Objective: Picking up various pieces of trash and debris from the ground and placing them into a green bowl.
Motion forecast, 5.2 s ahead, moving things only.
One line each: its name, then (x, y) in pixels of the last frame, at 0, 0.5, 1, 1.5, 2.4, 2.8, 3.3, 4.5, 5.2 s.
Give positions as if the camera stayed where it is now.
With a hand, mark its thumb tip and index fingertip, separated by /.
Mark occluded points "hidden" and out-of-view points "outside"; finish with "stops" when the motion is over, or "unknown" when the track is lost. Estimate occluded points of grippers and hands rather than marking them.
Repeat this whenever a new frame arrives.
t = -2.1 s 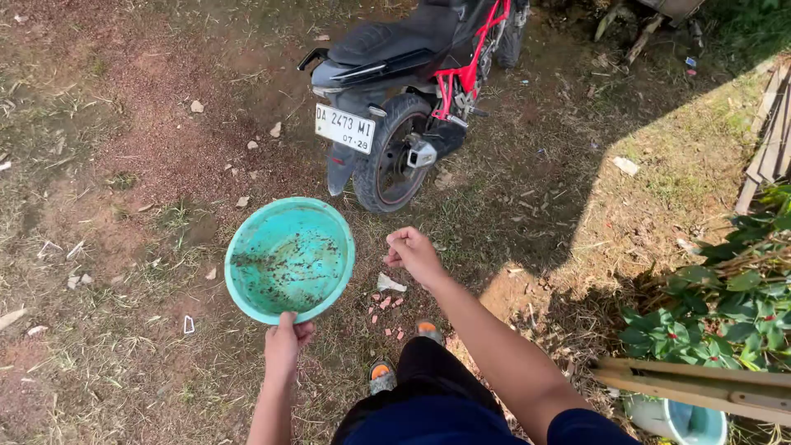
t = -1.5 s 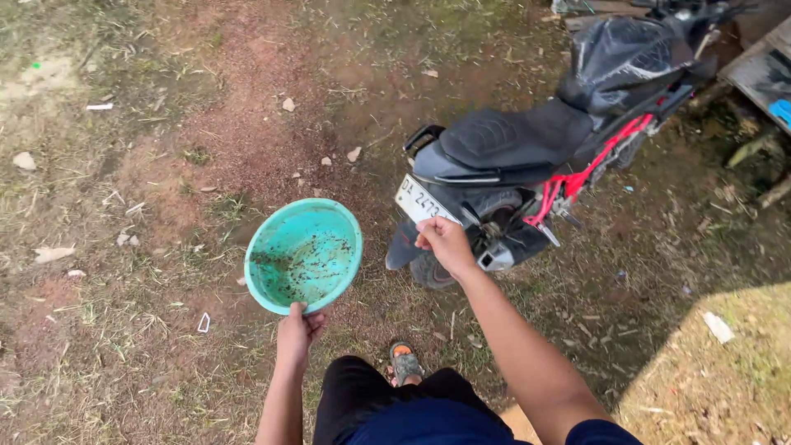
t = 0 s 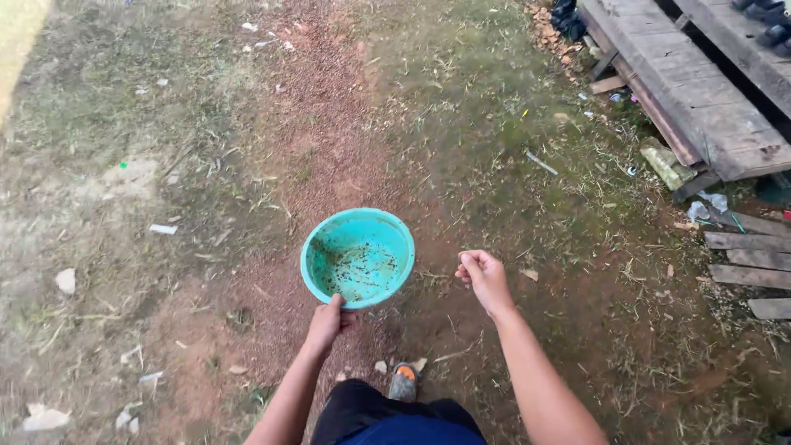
green plastic bowl: (357, 257) (409, 151) (463, 89) (546, 75) (662, 58) (714, 76) (763, 108) outside (710, 221)
left hand: (342, 295)/(354, 310) (386, 186)/(392, 203) (433, 116)/(437, 131) (515, 99)/(515, 111) (630, 66)/(624, 79) (682, 80)/(672, 91) (739, 122)/(733, 136) (783, 199)/(775, 209) (695, 227)/(681, 228)
right hand: (466, 257)/(460, 257) (489, 162)/(484, 164) (525, 112)/(519, 115) (611, 90)/(603, 95) (705, 63)/(699, 67) (755, 66)/(749, 71) outside outside (730, 218)/(725, 221)

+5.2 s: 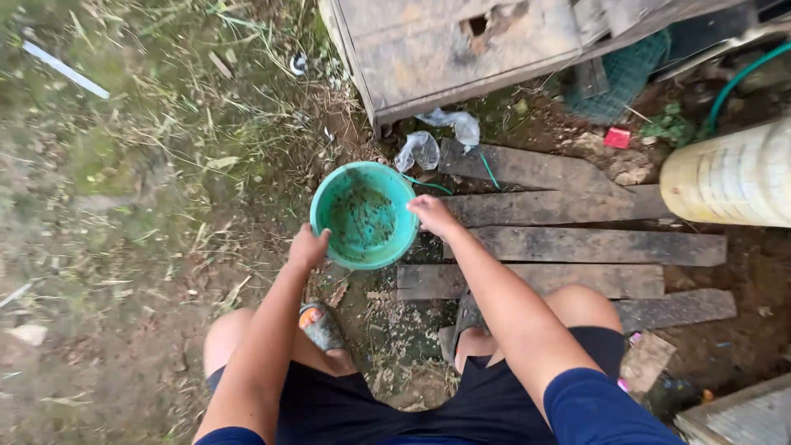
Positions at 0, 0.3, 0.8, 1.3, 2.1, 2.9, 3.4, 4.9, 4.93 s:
green plastic bowl: (363, 215) (360, 213) (343, 210) (348, 214) (348, 209) (352, 214) (356, 229) (480, 192) (487, 192)
crumpled clear plastic bag with green straw: (418, 152) (418, 152) (418, 152) (384, 182) (348, 211) (364, 231) (364, 231) (481, 186) (488, 186)
long clear plastic bag with green straw: (457, 125) (457, 125) (457, 125) (457, 125) (457, 125) (395, 167) (372, 207) (450, 194) (459, 194)
left hand: (328, 232)/(312, 229) (330, 222)/(313, 224) (321, 213)/(306, 210) (321, 194)/(317, 193) (307, 196)/(306, 201) (340, 190)/(337, 188) (315, 197)/(292, 200) (441, 203)/(443, 200) (448, 202)/(449, 199)
right hand: (406, 207)/(407, 207) (406, 188)/(408, 188) (398, 186)/(398, 164) (385, 161)/(389, 161) (396, 156)/(399, 151) (396, 163)/(397, 163) (356, 199)/(359, 200) (518, 169)/(523, 162) (528, 169)/(533, 162)

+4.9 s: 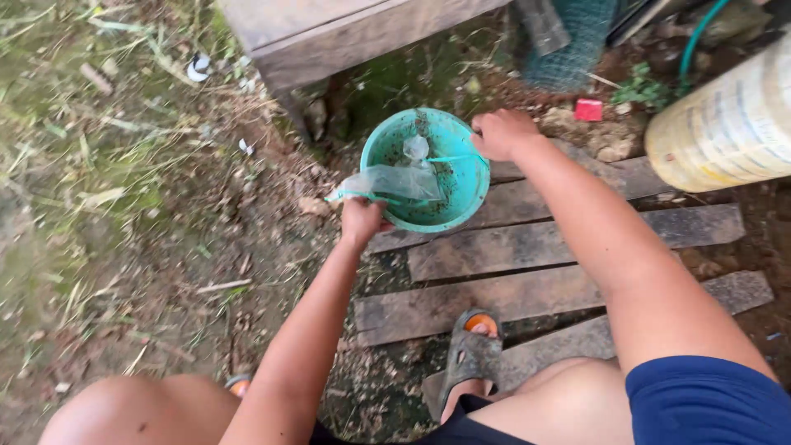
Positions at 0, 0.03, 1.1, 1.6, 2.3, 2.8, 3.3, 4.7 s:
green plastic bowl: (424, 169) (434, 168) (491, 135) (509, 127) (510, 141) (509, 131) (509, 133) (515, 137)
crumpled clear plastic bag with green straw: (418, 151) (428, 149) (499, 101) (513, 98) (520, 107) (521, 93) (520, 96) (526, 101)
long clear plastic bag with green straw: (389, 184) (401, 182) (460, 147) (473, 140) (475, 153) (475, 142) (472, 145) (478, 147)
small red wrapper: (588, 110) (588, 110) (588, 110) (528, 101) (484, 138) (484, 131) (482, 131) (488, 133)
crumpled muddy brown bag: (591, 135) (591, 135) (591, 135) (591, 135) (591, 135) (591, 135) (591, 135) (601, 120)
left hand: (383, 201)/(386, 198) (392, 198)/(394, 196) (443, 174)/(441, 173) (458, 163)/(457, 160) (458, 174)/(455, 177) (456, 169)/(452, 170) (456, 171)/(452, 175) (464, 171)/(460, 170)
right hand: (470, 138)/(475, 131) (483, 136)/(487, 129) (541, 113)/(569, 95) (540, 98)/(541, 100) (592, 147)/(613, 131) (609, 146)/(618, 145) (611, 151)/(617, 154) (622, 149)/(625, 149)

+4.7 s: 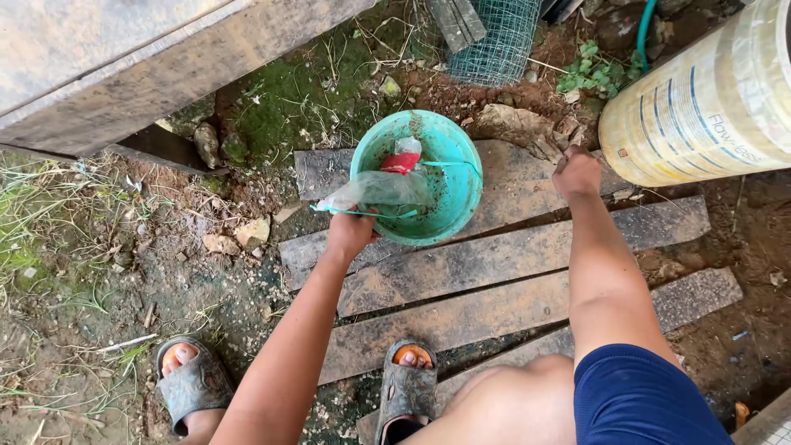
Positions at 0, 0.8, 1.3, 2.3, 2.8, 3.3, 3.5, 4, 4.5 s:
green plastic bowl: (415, 178) (409, 185) (410, 191) (406, 196) (412, 195) (373, 150) (343, 142) (336, 115) (336, 138)
crumpled clear plastic bag with green straw: (409, 147) (404, 155) (406, 161) (403, 164) (409, 165) (365, 119) (331, 117) (322, 85) (323, 106)
long clear plastic bag with green straw: (374, 192) (370, 195) (371, 199) (362, 198) (370, 197) (329, 170) (307, 167) (301, 143) (309, 169)
small red wrapper: (399, 162) (395, 170) (397, 175) (394, 179) (400, 179) (361, 137) (328, 136) (319, 105) (320, 126)
crumpled muddy brown bag: (534, 131) (523, 134) (523, 154) (545, 158) (555, 158) (546, 129) stops
short weathered wooden plank: (489, 168) (489, 168) (489, 168) (489, 168) (489, 168) (489, 168) (489, 168) (420, 197) (448, 288)
left hand: (375, 208)/(373, 205) (370, 211)/(369, 210) (370, 216)/(368, 216) (364, 213)/(361, 204) (370, 213)/(364, 215) (334, 203)/(336, 200) (314, 186)/(316, 185) (305, 164)/(309, 161) (310, 193)/(311, 191)
right hand: (563, 159)/(567, 158) (558, 165)/(566, 170) (533, 193)/(577, 176) (587, 130)/(600, 146) (611, 140)/(627, 146) (570, 174)/(616, 189) (459, 202)/(468, 161) (451, 230)/(445, 172) (451, 272)/(455, 244)

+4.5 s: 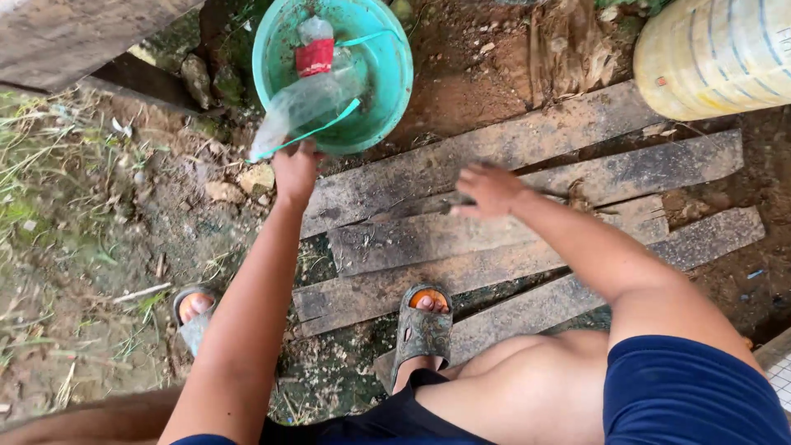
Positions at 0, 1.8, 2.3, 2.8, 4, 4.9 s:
green plastic bowl: (332, 70) (332, 73) (332, 73) (332, 73) (237, 175) outside
long clear plastic bag with green straw: (305, 109) (304, 111) (304, 111) (304, 111) (205, 224) outside
crumpled muddy brown bag: (571, 49) (544, 51) hidden hidden (136, 197) hidden
left hand: (308, 136)/(309, 133) (310, 257)/(295, 181) (321, 224)/(303, 174) (296, 144)/(310, 148) (216, 225)/(222, 232) outside
right hand: (458, 217)/(462, 189) (577, 27)/(576, 34) unknown

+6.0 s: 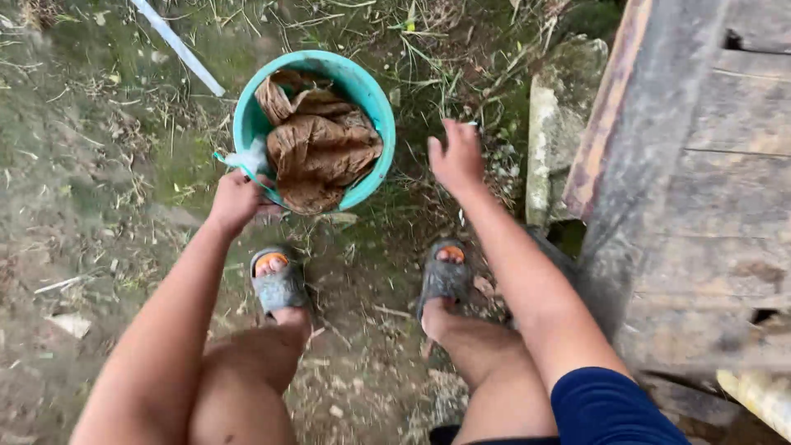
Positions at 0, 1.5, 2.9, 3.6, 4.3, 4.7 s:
green plastic bowl: (314, 131) (299, 126) (286, 78) (283, 80) (286, 69) (255, 21)
long clear plastic bag with green straw: (247, 161) (245, 143) hidden (227, 76) (227, 73) (174, 16)
crumpled muddy brown bag: (316, 143) (298, 138) (283, 91) (285, 78) (286, 75) (255, 30)
small black and white scrap: (472, 126) (325, 101) (318, 60) (315, 65) (318, 47) (300, 1)
long white plastic strip: (177, 44) (177, 44) (227, 39) (284, 125) (274, 84) (241, 48)
left hand: (266, 184)/(271, 185) (262, 150)/(268, 153) (231, 68)/(221, 74) (292, 114)/(280, 82) (246, 100)/(228, 89) (214, 64)/(210, 59)
right hand: (435, 146)/(440, 128) (357, 120)/(363, 119) (345, 87)/(351, 83) (341, 162)/(354, 161) (343, 90)/(341, 91) (330, 65)/(327, 73)

